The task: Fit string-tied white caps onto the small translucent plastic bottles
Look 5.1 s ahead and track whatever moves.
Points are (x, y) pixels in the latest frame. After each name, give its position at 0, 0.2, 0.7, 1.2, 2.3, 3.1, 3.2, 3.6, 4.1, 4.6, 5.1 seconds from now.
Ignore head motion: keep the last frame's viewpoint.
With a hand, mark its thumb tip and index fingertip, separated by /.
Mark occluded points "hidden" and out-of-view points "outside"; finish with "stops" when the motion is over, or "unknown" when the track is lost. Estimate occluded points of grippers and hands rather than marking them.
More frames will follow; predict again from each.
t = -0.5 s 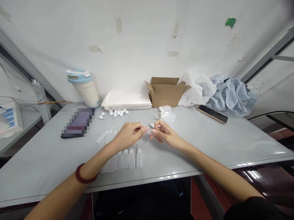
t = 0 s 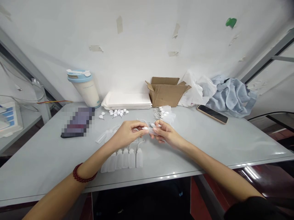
small translucent plastic bottle: (152, 131) (151, 131) (151, 131) (150, 132) (152, 129) (151, 129) (151, 129) (152, 132) (155, 133) (157, 128) (156, 129)
white string-tied cap: (145, 128) (146, 128) hidden hidden hidden hidden hidden hidden (149, 132) (152, 125) (150, 126)
white string-tied cap: (101, 117) (101, 117) (101, 117) (101, 117) (101, 117) (101, 117) (101, 117) (101, 117) (101, 117) (108, 117) (114, 118)
left hand: (149, 130)/(149, 131) (149, 127)/(145, 138) (149, 128)/(145, 138) (150, 129)/(144, 139) (149, 127)/(146, 138) (150, 130)/(146, 141) (150, 129)/(146, 140) (151, 133)/(144, 144) (150, 134)/(144, 141) (101, 119)/(107, 115) (103, 121)/(107, 121)
right hand: (153, 127)/(157, 128) (153, 128)/(158, 128) (153, 129)/(157, 128) (152, 129)/(155, 127) (154, 127)/(151, 127) (155, 125)/(151, 128) (154, 127)/(151, 129) (153, 131)/(151, 137) (154, 126)/(159, 137) (158, 122)/(159, 120) (152, 133)/(151, 132)

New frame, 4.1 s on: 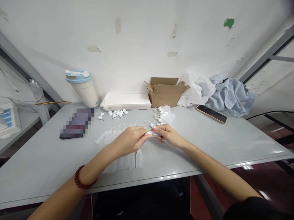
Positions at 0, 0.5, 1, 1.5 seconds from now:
white string-tied cap: (148, 133) (152, 125) stops
white string-tied cap: (100, 117) (107, 118) (114, 118) (120, 119)
left hand: (149, 134)/(144, 141) (100, 119)/(107, 116) (102, 122)/(107, 121) (122, 121)/(122, 121)
right hand: (154, 126)/(158, 137) (157, 122)/(159, 120) (152, 134)/(151, 132) (144, 167)/(137, 163)

